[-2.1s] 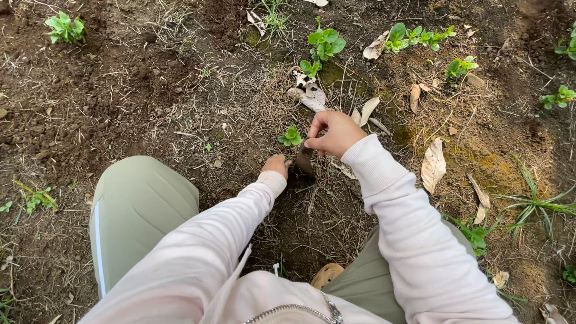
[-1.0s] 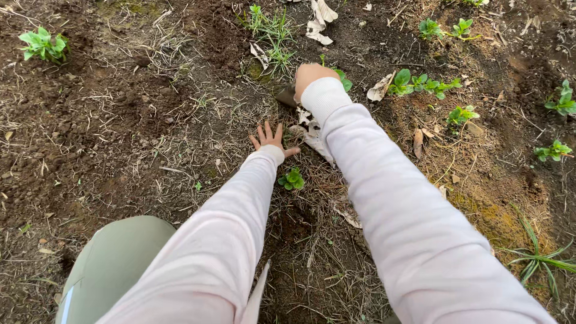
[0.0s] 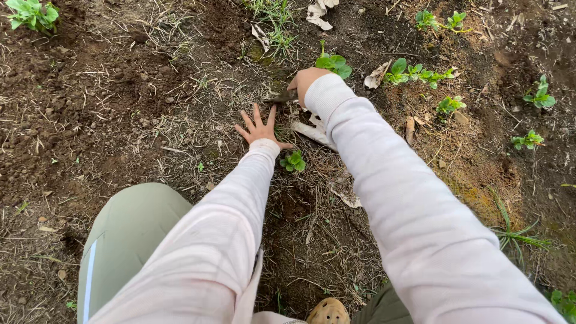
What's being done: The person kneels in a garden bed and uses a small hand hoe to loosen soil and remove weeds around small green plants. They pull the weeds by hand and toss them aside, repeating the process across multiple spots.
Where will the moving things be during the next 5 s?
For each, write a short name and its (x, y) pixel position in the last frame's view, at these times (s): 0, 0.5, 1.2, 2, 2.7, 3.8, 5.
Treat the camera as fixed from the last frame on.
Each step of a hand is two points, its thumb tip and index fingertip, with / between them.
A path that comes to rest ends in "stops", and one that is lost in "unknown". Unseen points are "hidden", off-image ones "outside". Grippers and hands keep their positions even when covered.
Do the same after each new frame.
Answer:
small metal hand hoe: (284, 96) (322, 116) (362, 157) (361, 165) (397, 152) (351, 167) (332, 155)
bunch of dry grass and dead leaves: (311, 131) (337, 145) (358, 186) (348, 202) (325, 192) (306, 210) (306, 212)
left hand: (291, 148)/(272, 108) (323, 154)/(311, 124) (343, 211)/(339, 184) (323, 214)/(328, 196) (301, 214)/(303, 190) (291, 230)/(294, 201) (293, 227)/(294, 197)
right hand: (307, 100)/(289, 93) (353, 122)/(327, 113) (392, 161)/(368, 150) (379, 188)/(364, 169) (409, 179)/(400, 162) (371, 185)/(363, 178) (353, 183)/(341, 169)

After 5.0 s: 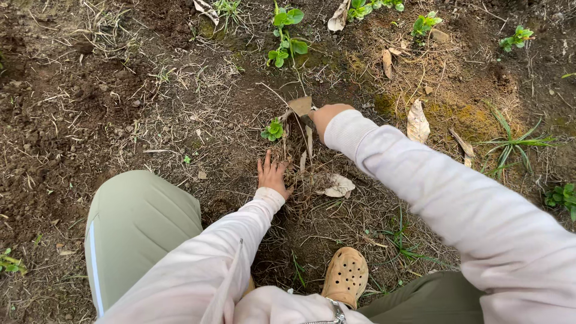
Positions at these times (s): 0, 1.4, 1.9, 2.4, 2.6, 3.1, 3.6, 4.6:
small metal hand hoe: (303, 109) (322, 139) (365, 134) (346, 155) (339, 160) (320, 174) (320, 148) hidden
bunch of dry grass and dead leaves: (304, 174) (316, 185) (320, 188) (314, 188) (315, 186) (302, 184) (294, 152) hidden
left hand: (292, 190)/(285, 162) (297, 187)/(292, 161) (297, 186)/(291, 161) (293, 181)/(284, 155) (295, 180)/(288, 154) (294, 182)/(286, 156) (289, 158)/(268, 139) unknown
right hand: (330, 131)/(317, 120) (357, 153)/(328, 139) (385, 154)/(375, 145) (368, 174)/(360, 168) (353, 193)/(359, 200) (331, 173)/(333, 174) (331, 152)/(337, 152) unknown

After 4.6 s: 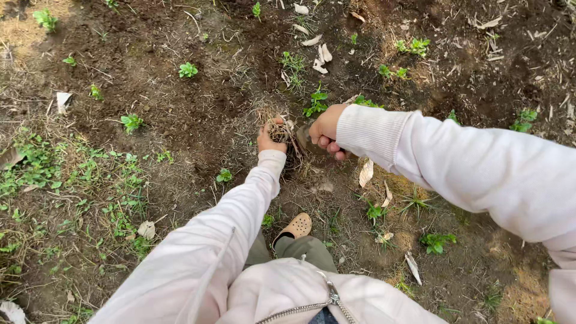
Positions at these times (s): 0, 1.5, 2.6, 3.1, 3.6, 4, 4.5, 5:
small metal hand hoe: (303, 135) outside outside outside outside outside outside outside
bunch of dry grass and dead leaves: (282, 133) (34, 255) outside outside outside outside hidden hidden
left hand: (285, 141)/(277, 123) (14, 291)/outside outside outside outside outside outside outside
right hand: (314, 139)/(321, 138) outside outside outside outside outside outside outside

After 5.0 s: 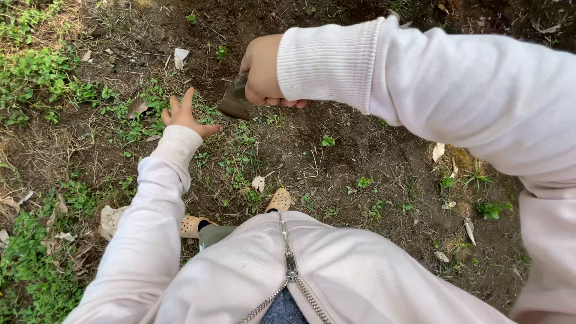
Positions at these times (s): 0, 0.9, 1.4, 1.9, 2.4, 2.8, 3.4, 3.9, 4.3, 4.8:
small metal hand hoe: (237, 95) (439, 53) (501, 23) (568, 31) outside outside outside (477, 3) (429, 26) (420, 34)
left hand: (220, 132)/(190, 89) (345, 94)/(340, 46) (409, 62)/(410, 17) (459, 55)/(463, 14) (521, 54)/(523, 15) (548, 41)/(548, 3) (513, 21)/outside (459, 37)/(443, 23) (417, 53)/(405, 43) (396, 56)/(392, 47)
right hand: (263, 103)/(248, 87) (469, 63)/(451, 43) (527, 31)/(508, 22) outside/(574, 29) outside outside outside (484, 1)/(481, 5) (433, 23)/(432, 26) (428, 35)/(422, 32)

